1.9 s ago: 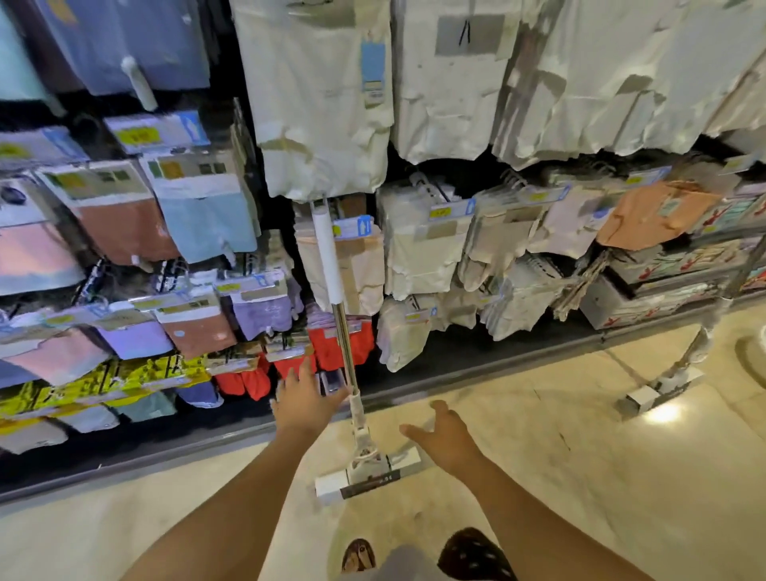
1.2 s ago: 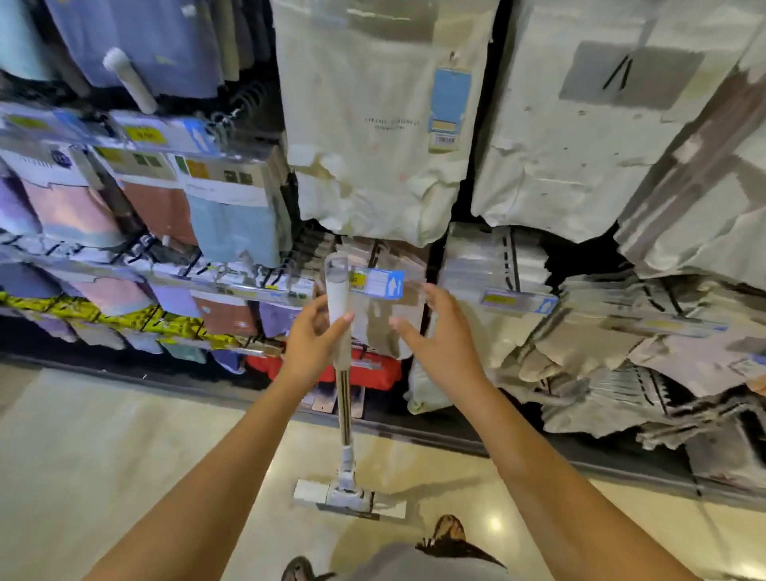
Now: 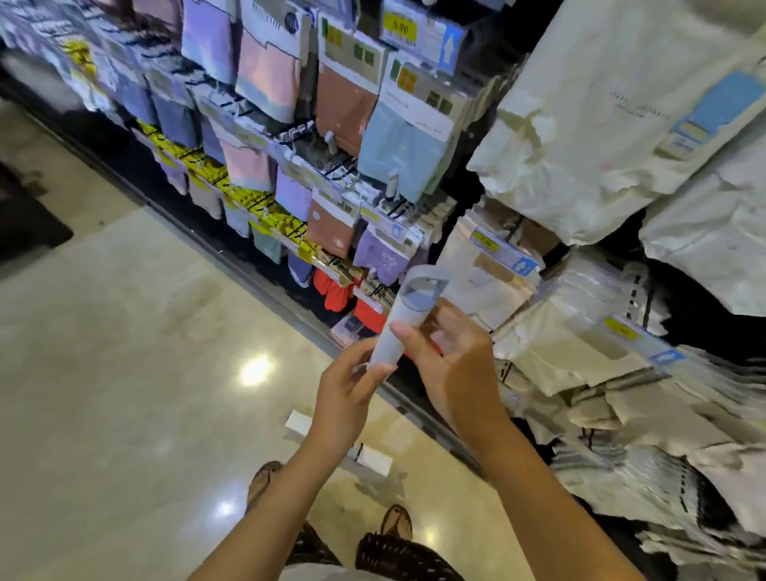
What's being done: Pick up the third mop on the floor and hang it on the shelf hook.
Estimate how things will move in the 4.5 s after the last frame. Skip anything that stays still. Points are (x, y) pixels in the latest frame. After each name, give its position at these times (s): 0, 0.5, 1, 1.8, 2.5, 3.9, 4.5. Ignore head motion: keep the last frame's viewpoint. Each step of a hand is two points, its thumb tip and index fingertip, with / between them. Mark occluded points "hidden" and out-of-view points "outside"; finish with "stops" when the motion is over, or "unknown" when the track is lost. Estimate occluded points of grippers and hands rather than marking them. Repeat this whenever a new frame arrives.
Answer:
white sponge mop with steel pole: (385, 357) (230, 437) outside hidden hidden hidden hidden
left hand: (395, 357)/(395, 344) (100, 446)/(103, 417) unknown
right hand: (386, 321)/(397, 322) outside unknown

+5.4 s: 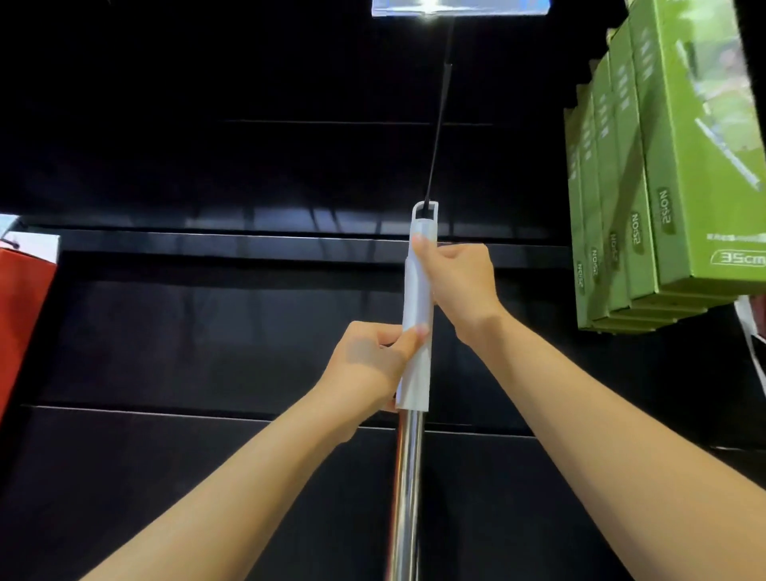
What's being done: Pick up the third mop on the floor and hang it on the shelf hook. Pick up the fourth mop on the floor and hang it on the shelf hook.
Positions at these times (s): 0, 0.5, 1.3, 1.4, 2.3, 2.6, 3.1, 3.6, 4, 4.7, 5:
white sponge mop with steel pole: (407, 503) (422, 503) (414, 517) (410, 525) outside outside outside hidden hidden hidden hidden
left hand: (424, 319)/(429, 348) (431, 336)/(428, 357) (424, 364)/(371, 336) (427, 405)/(363, 364) unknown
right hand: (416, 235)/(445, 278) (412, 258)/(423, 292) (405, 308)/(441, 312) (399, 345)/(443, 343) unknown

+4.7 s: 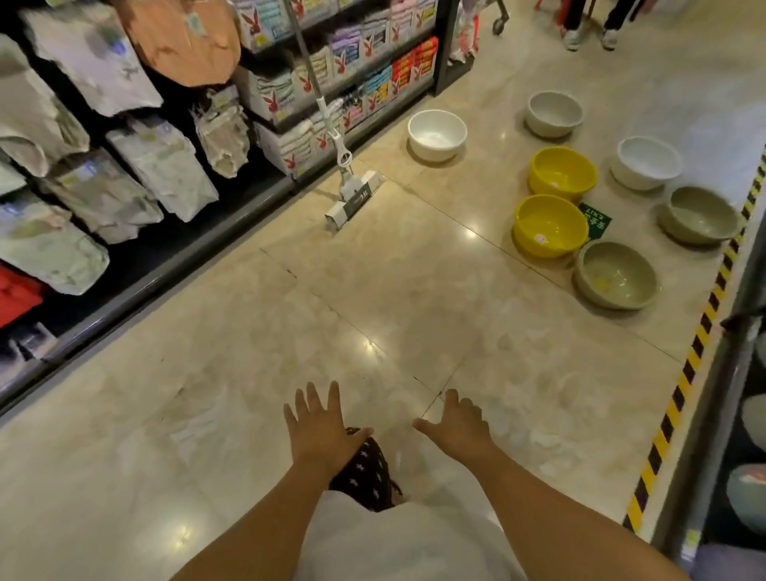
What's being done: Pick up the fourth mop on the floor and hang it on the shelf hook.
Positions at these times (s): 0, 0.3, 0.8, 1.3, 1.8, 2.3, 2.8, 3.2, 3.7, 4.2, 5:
white sponge mop with steel pole: (311, 74) (311, 74) (311, 74) (311, 74) (311, 74) (301, 82) (316, 84) (341, 76) (367, 71) (395, 114) (424, 261)
left hand: (373, 422)/(330, 377) (347, 335)/(310, 303) (296, 176)/(266, 156) (292, 127)/(259, 118) (296, 0)/(262, 3) outside outside outside outside outside (449, 141)/(459, 163)
right hand: (411, 419)/(448, 393) (390, 336)/(423, 315) (315, 179)/(344, 171) (322, 125)/(344, 122) outside outside outside outside outside outside (465, 111)/(468, 92)

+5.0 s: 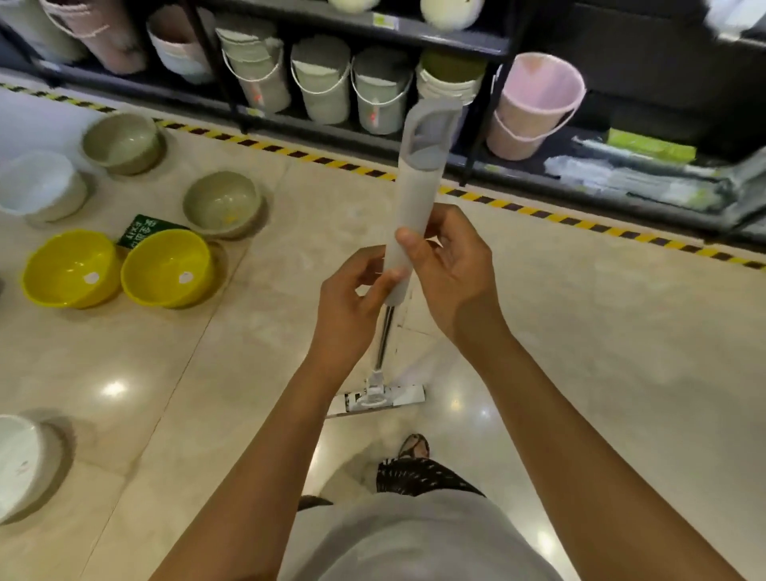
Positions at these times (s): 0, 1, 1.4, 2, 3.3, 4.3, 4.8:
white sponge mop with steel pole: (387, 329) (606, 190) (646, 142) outside outside outside outside
left hand: (395, 263)/(400, 254) (713, 60)/(725, 49) outside outside outside unknown
right hand: (394, 229)/(407, 212) (742, 10)/(752, 1) outside outside outside unknown

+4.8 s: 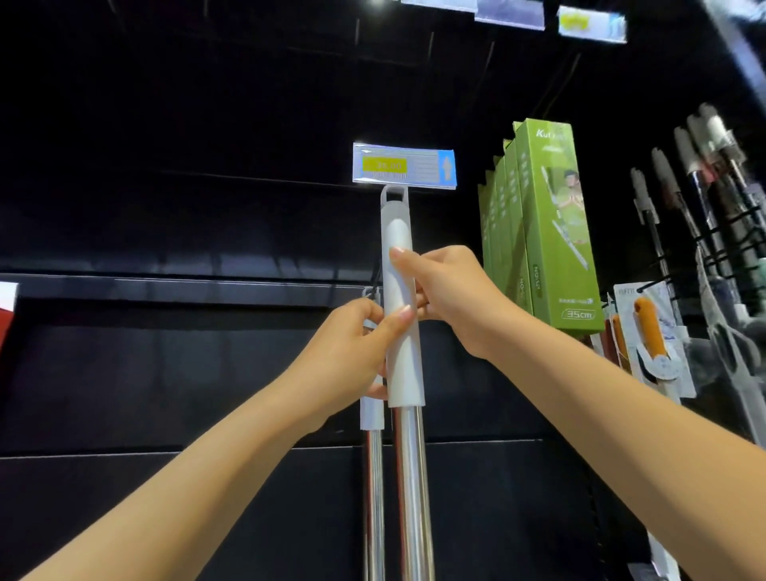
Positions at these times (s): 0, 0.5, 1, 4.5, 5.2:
white sponge mop with steel pole: (413, 497) (380, 501) (382, 508) (374, 566) (364, 557)
left hand: (410, 303)/(403, 323) (381, 354)/(378, 373) (379, 362)/(374, 382) (393, 516)/(375, 493) outside
right hand: (394, 248)/(415, 284) (375, 307)/(383, 330) (370, 325)/(384, 352) (383, 515)/(369, 488) outside

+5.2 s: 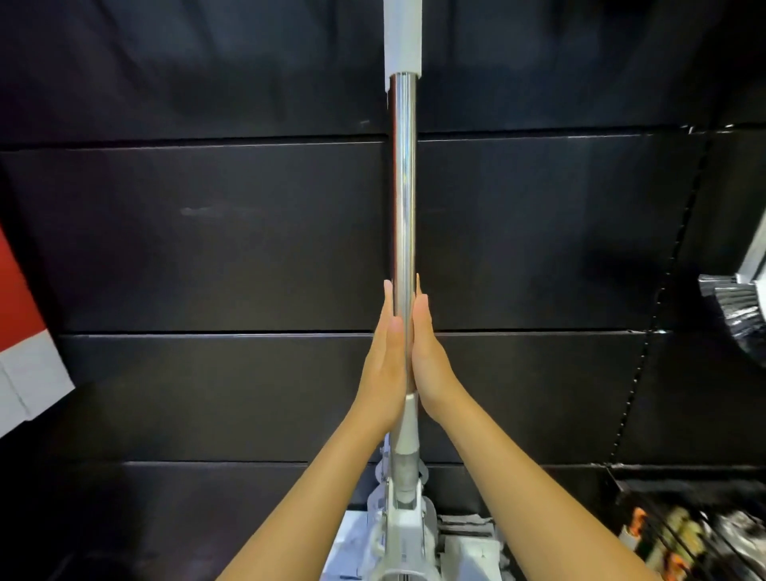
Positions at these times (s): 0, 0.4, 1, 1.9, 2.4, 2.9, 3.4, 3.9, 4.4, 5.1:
white sponge mop with steel pole: (403, 264) (412, 269) (418, 281) (417, 312) (415, 350) (391, 413) (396, 410) (436, 399) (440, 397) (447, 393)
left hand: (400, 317)/(396, 290) (403, 395)/(392, 355) (402, 478)/(392, 443) (412, 572)/(383, 517) outside outside outside outside outside/(298, 577) outside/(315, 566)
right hand: (414, 295)/(405, 278) (411, 398)/(405, 369) (397, 472)/(402, 436) (415, 551)/(419, 518) outside outside outside outside outside outside/(502, 568)

